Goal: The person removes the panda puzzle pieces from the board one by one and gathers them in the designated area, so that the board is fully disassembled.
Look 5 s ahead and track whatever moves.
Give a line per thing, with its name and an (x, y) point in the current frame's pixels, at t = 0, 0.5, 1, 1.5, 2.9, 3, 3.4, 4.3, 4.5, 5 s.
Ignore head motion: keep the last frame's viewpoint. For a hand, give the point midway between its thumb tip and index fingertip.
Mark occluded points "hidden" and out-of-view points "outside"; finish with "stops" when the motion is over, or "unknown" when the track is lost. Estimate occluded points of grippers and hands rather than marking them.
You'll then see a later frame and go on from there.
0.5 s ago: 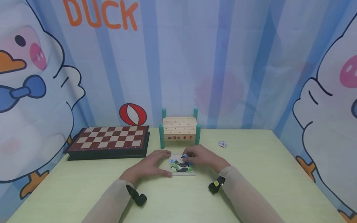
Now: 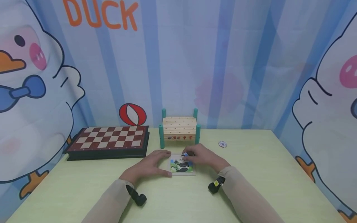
blue corner puzzle piece with panda ear: (187, 155) (187, 154) (187, 155) (187, 155) (220, 146) (220, 146) (220, 146) (223, 148) (224, 151) (221, 152)
right hand: (182, 154) (182, 154) (183, 154) (182, 154) (213, 144) (213, 144) (212, 144) (216, 146) (218, 148) (215, 151)

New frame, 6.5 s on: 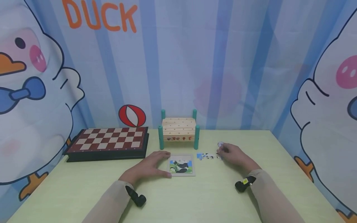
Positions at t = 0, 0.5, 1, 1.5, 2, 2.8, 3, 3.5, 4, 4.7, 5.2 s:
right hand: (215, 149) (215, 149) (215, 149) (216, 149) (216, 149) (175, 155) (169, 156) stops

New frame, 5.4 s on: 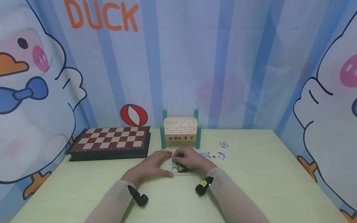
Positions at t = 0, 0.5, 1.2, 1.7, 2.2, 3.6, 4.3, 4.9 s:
blue and green edge puzzle piece: (175, 162) (175, 162) (174, 162) (175, 161) (175, 161) (186, 158) (196, 156) (202, 155)
right hand: (173, 155) (173, 154) (172, 158) (173, 159) (173, 158) (183, 154) (191, 152) (197, 152)

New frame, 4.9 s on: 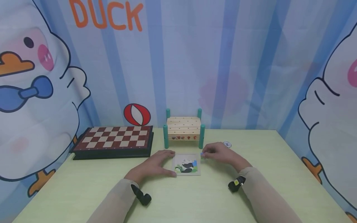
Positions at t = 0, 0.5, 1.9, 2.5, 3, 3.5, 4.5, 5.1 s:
blue and green edge puzzle piece: (205, 155) (211, 156) (207, 162) stops
right hand: (200, 152) (206, 152) (202, 158) (202, 158) (203, 159) (205, 144) stops

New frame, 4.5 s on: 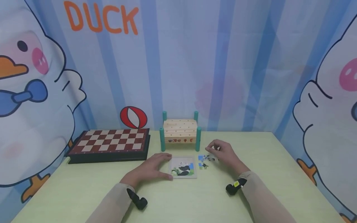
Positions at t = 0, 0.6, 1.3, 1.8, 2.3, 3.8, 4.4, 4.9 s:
right hand: (204, 146) (205, 146) (204, 146) (205, 147) (204, 146) (181, 161) (181, 160) (180, 158)

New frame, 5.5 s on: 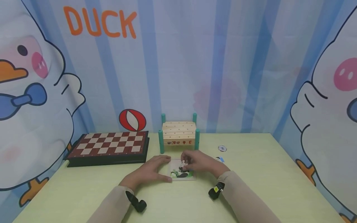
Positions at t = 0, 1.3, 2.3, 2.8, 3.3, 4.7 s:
black and white panda body puzzle piece: (183, 166) (184, 164) (187, 161) (194, 159) (211, 158) (212, 164)
right hand: (181, 161) (180, 158) (183, 156) (190, 155) (205, 153) (207, 159)

